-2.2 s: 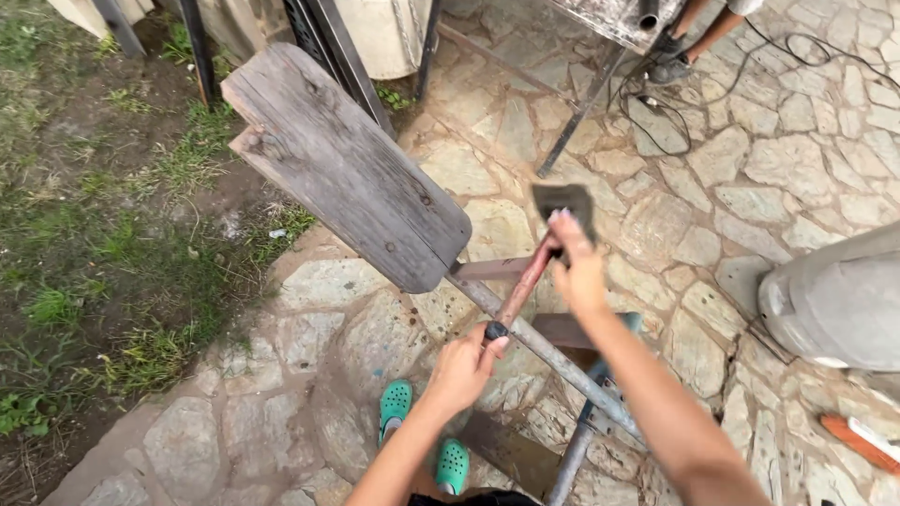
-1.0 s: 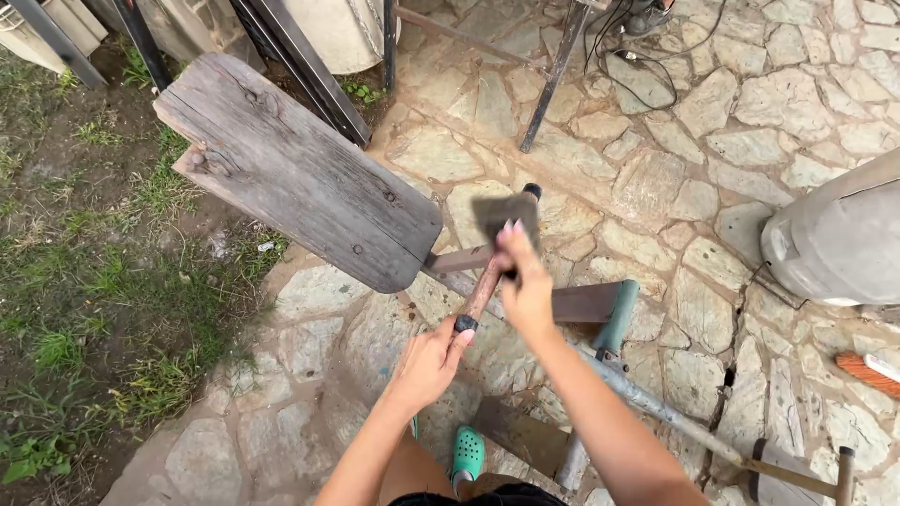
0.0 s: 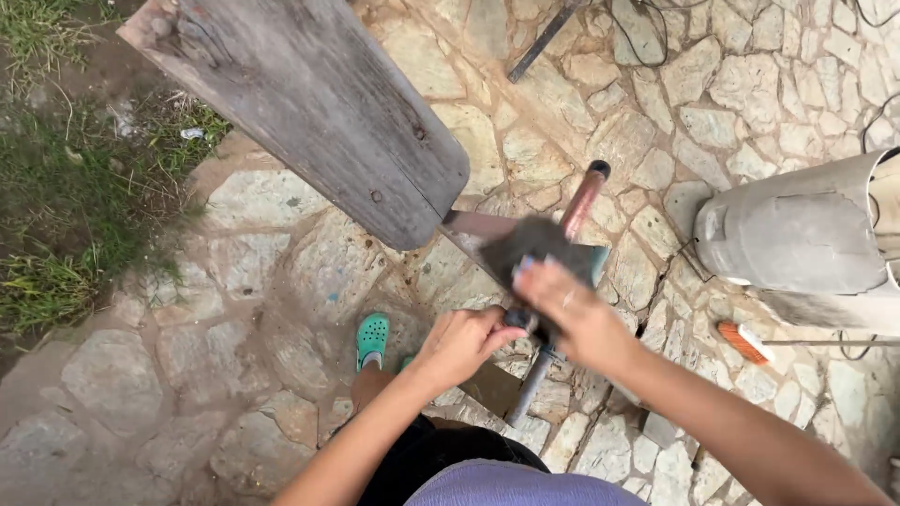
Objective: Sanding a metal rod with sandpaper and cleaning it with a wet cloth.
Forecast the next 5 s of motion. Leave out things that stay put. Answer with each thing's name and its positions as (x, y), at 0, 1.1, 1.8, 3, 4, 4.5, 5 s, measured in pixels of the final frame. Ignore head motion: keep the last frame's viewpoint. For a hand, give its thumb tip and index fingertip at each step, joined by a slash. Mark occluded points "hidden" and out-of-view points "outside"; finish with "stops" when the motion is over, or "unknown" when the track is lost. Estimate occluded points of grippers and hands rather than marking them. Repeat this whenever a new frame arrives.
dark sandpaper sheet: (541, 261) (529, 269) (560, 212) (570, 249) (568, 237) (579, 199) (597, 173)
left hand: (519, 327)/(500, 330) (524, 336)/(505, 346) (509, 337)/(489, 342) (504, 330)/(480, 329) (499, 330)/(472, 328) (504, 333)/(487, 327) (513, 327)/(501, 317)
right hand: (558, 290)/(533, 255) (559, 309)/(523, 272) (553, 275)/(548, 240) (562, 258)/(565, 234) (548, 278)/(566, 232) (570, 267)/(543, 226) (593, 240)/(560, 205)

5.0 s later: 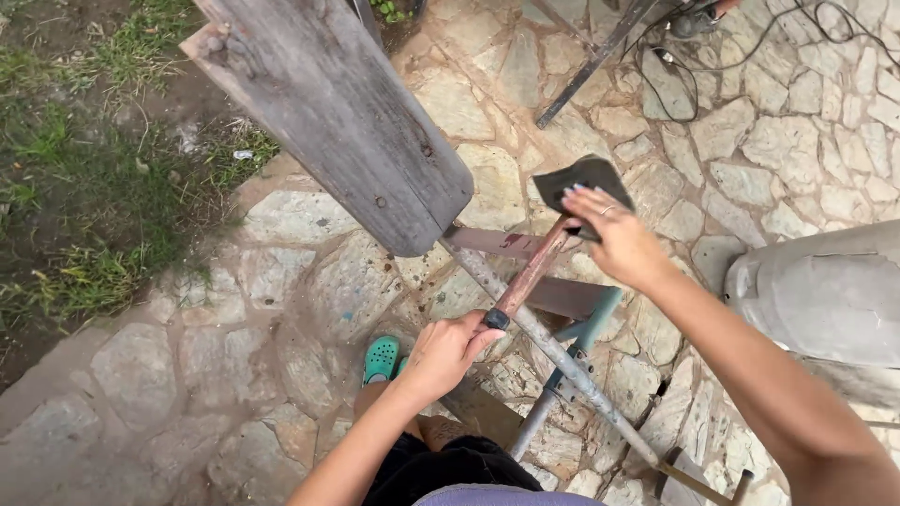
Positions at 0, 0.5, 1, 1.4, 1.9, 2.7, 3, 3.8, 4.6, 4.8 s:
dark sandpaper sheet: (584, 190) (529, 240) (518, 258) (533, 233) (632, 263) (534, 272) (539, 272) (535, 317) (522, 320) (518, 306)
left hand: (492, 331)/(484, 323) (495, 329)/(481, 328) (492, 331)/(479, 331) (492, 330)/(476, 329) (474, 315)/(471, 302) (501, 338)/(485, 355) (505, 346)/(489, 363) (503, 331)/(461, 361) (493, 327)/(472, 357) (495, 325)/(469, 331)
right hand: (580, 256)/(547, 218) (555, 283)/(521, 260) (541, 294)/(516, 261) (523, 283)/(517, 252) (688, 285)/(673, 270) (565, 262)/(546, 264) (575, 265)/(562, 265) (573, 317)/(554, 317) (564, 324)/(540, 308) (563, 314)/(541, 296)

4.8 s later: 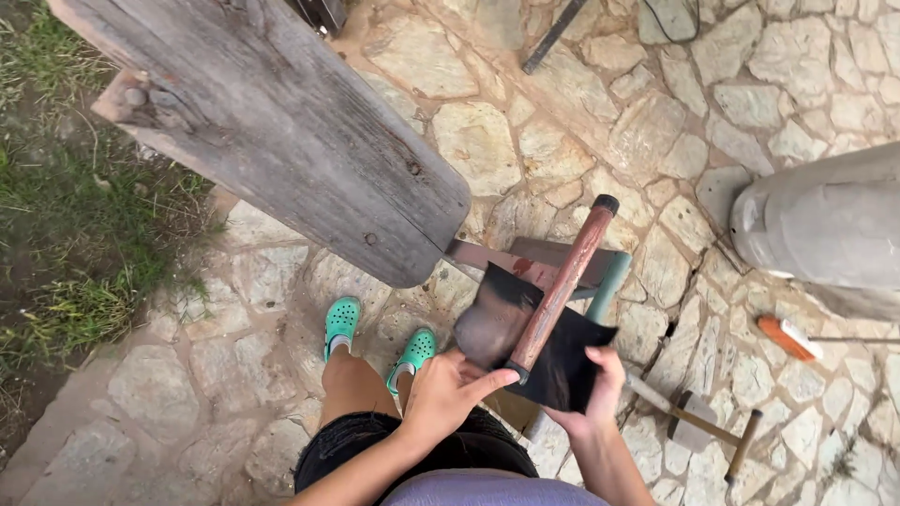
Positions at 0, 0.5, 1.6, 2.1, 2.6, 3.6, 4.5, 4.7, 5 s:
dark sandpaper sheet: (534, 337) (530, 318) (553, 350) (523, 329) (562, 351) (557, 336) (549, 347) (533, 307) (536, 311)
left hand: (514, 375)/(486, 374) (515, 371)/(452, 310) (516, 372)/(497, 327) (516, 373)/(498, 339) (504, 363)/(455, 321) (515, 364)/(500, 268) (512, 305)/(508, 313) (549, 326)/(528, 295) (573, 340)/(508, 290)
right hand: (584, 347)/(558, 322) (585, 323)/(555, 305) (604, 343)/(574, 321) (584, 330)/(553, 309) (628, 324)/(561, 321) (572, 304)/(539, 314) (627, 334)/(578, 329) (704, 361)/(618, 327) (745, 355)/(657, 310)

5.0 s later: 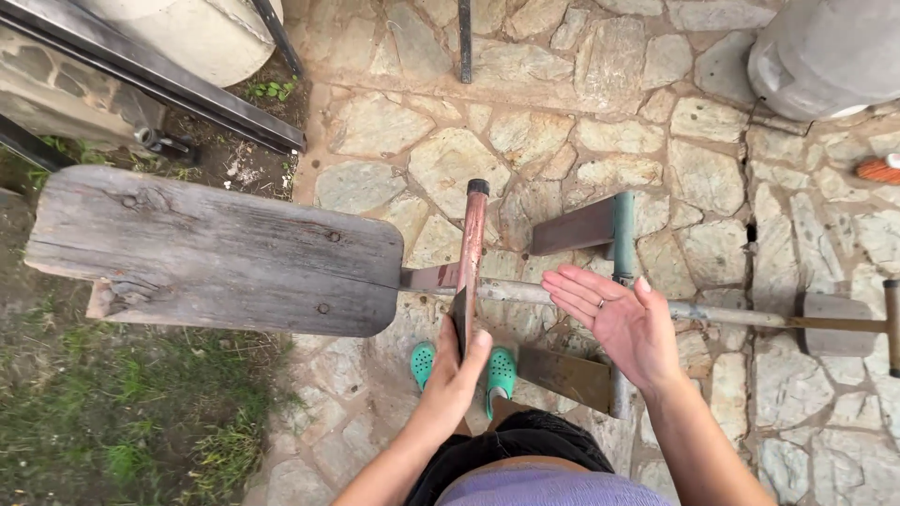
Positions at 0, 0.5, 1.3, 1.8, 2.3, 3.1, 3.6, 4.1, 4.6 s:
dark sandpaper sheet: (460, 320) (447, 335) (463, 308) (446, 331) (437, 243) (454, 215) (419, 214) (549, 166) (588, 216)
left hand: (485, 335)/(443, 309) (490, 343)/(439, 310) (495, 328)/(442, 294) (507, 358)/(471, 310) (475, 302)/(483, 255) (474, 205)/(474, 201) (398, 218)/(419, 214) (464, 150)/(489, 140) (465, 241)/(445, 190)
right hand: (637, 277)/(557, 269) (611, 285)/(534, 277) (645, 320)/(553, 304) (700, 336)/(602, 304) (711, 344)/(619, 307) (701, 353)/(620, 316) (651, 296)/(580, 276) (665, 192)/(578, 139) (607, 204)/(605, 202)

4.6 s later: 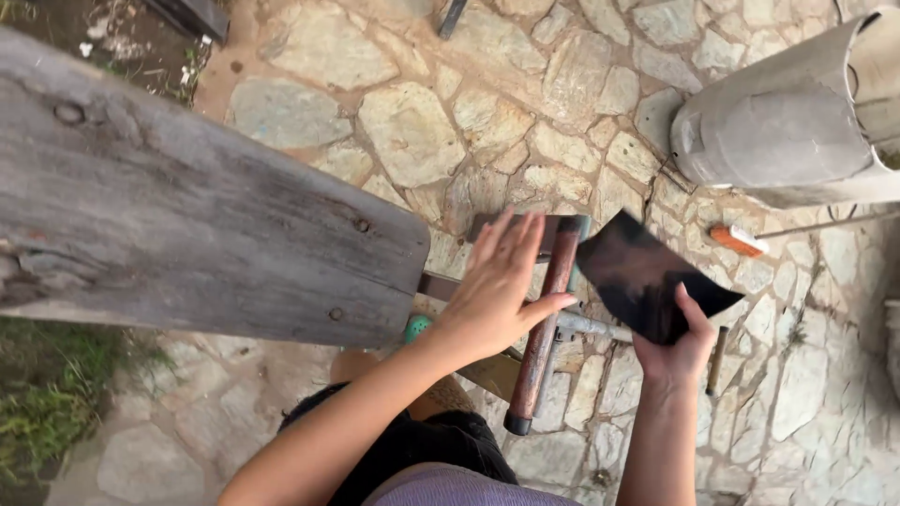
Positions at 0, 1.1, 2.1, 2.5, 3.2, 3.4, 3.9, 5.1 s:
dark sandpaper sheet: (651, 278) (521, 237) (524, 221) (516, 210) (571, 241) (582, 242) (603, 272) (502, 295)
left hand: (577, 299)/(542, 223) (549, 347)/(520, 363) (547, 344)/(516, 355) (543, 344)/(514, 357) (548, 346)/(518, 358) (546, 347)/(515, 359) (553, 361)/(523, 360) (551, 413)/(535, 387)
right hand: (682, 276)/(668, 268) (590, 221)/(553, 223) (569, 230)/(552, 221) (548, 228)/(529, 222) (607, 244)/(583, 239) (604, 250)/(581, 246) (600, 284)/(575, 292) (543, 334)/(532, 308)

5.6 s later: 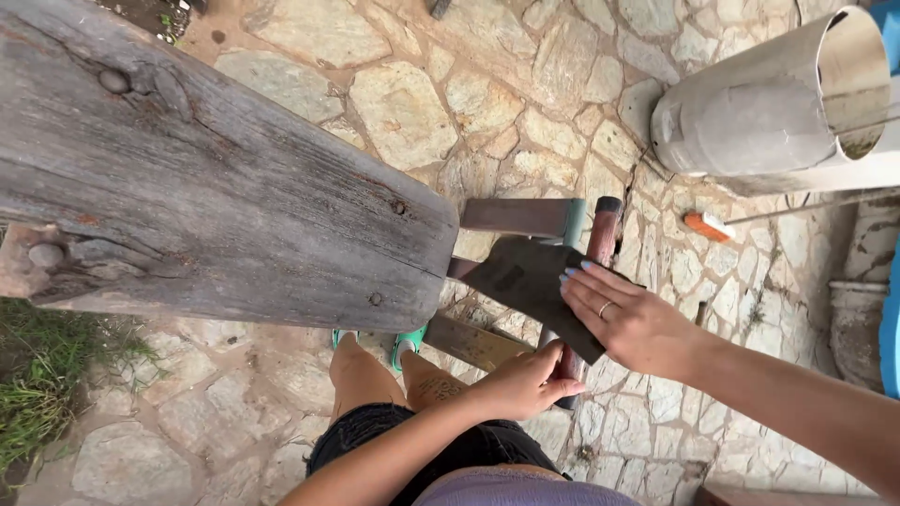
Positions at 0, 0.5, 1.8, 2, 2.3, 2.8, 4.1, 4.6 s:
dark sandpaper sheet: (539, 290) (551, 263) (580, 221) (573, 228) (572, 227) (570, 240) (559, 199) (627, 248)
left hand: (581, 386)/(565, 364) (574, 377)/(559, 339) (563, 290)/(570, 230) (563, 285)/(566, 235) (542, 288)/(562, 230) (555, 290)/(564, 236) (592, 233)/(572, 264) (575, 285)/(599, 240)
right hand: (608, 293)/(568, 287) (612, 281)/(589, 271) (643, 281)/(617, 255) (671, 272)/(649, 237) (673, 272)/(647, 240) (689, 273)/(662, 244) (678, 299)/(652, 270) (660, 316)/(639, 291)

